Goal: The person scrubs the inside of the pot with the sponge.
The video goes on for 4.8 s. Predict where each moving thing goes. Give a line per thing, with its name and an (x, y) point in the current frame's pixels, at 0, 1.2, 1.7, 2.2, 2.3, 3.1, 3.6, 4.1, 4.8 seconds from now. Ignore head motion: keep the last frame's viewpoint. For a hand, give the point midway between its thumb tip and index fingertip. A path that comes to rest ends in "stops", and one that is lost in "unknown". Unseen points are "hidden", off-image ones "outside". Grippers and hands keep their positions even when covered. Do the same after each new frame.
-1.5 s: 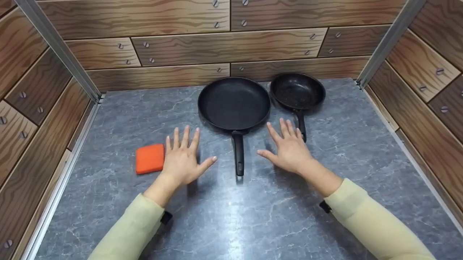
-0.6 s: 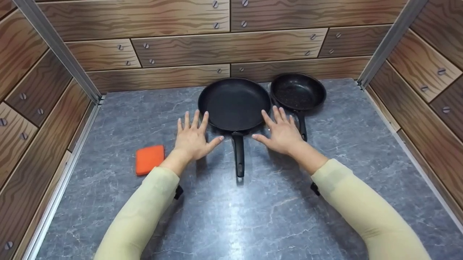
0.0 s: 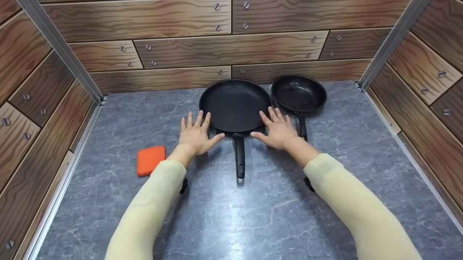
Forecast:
large black frying pan: (235, 108) (235, 110) (237, 115) (240, 122) (241, 123) (243, 130) (244, 132) stops

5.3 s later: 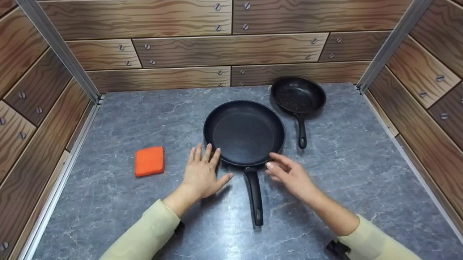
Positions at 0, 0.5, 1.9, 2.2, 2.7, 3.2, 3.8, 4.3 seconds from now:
right hand: (275, 162) (269, 172) (261, 177) stops

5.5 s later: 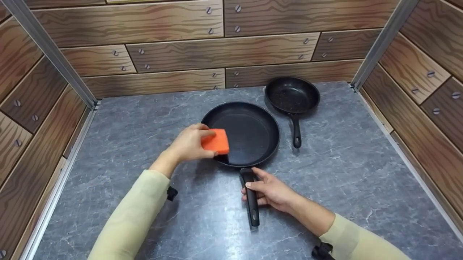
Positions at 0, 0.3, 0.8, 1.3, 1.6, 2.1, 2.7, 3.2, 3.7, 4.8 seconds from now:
orange sponge: (215, 142) (216, 146) (217, 149) (220, 152) (224, 153) (227, 155) (232, 155) (238, 157) (242, 157) (252, 155)
left hand: (223, 147) (224, 151) (224, 154) (227, 157) (231, 159) (235, 160) (238, 161) (244, 162) (249, 162) (259, 159)

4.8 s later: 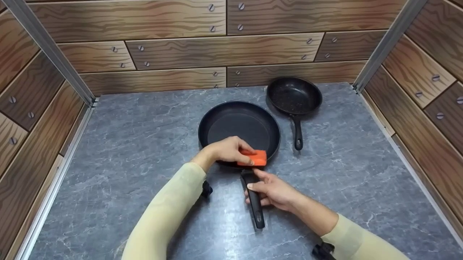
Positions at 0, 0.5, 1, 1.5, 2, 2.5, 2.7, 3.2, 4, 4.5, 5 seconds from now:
orange sponge: (253, 157) (259, 155) (265, 150) (268, 144) (270, 139) (271, 133) (270, 131) (269, 132) (265, 127) (261, 123) (253, 118)
left hand: (260, 161) (266, 158) (272, 153) (275, 147) (277, 143) (278, 139) (277, 137) (276, 140) (270, 136) (267, 131) (260, 126)

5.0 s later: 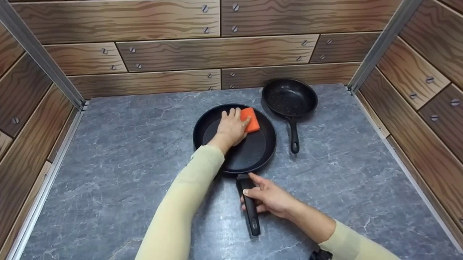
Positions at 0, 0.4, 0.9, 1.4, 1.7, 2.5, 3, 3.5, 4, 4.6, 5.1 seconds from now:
orange sponge: (249, 121) (244, 118) (234, 116) (226, 115) (221, 116) (213, 118) (210, 120) (210, 121) (209, 124) (207, 131) (206, 137)
left hand: (256, 129) (251, 126) (242, 123) (232, 122) (228, 121) (220, 124) (216, 128) (218, 131) (214, 136) (210, 142) (211, 147)

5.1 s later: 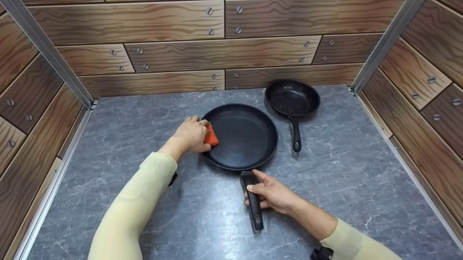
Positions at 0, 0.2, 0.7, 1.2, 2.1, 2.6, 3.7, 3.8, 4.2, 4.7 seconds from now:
orange sponge: (210, 135) (210, 137) (211, 142) (212, 147) (217, 155) (221, 158) (239, 161) (240, 161) (246, 158) (251, 154)
left hand: (214, 145) (214, 147) (215, 152) (217, 156) (223, 161) (228, 163) (244, 165) (246, 165) (252, 162) (257, 158)

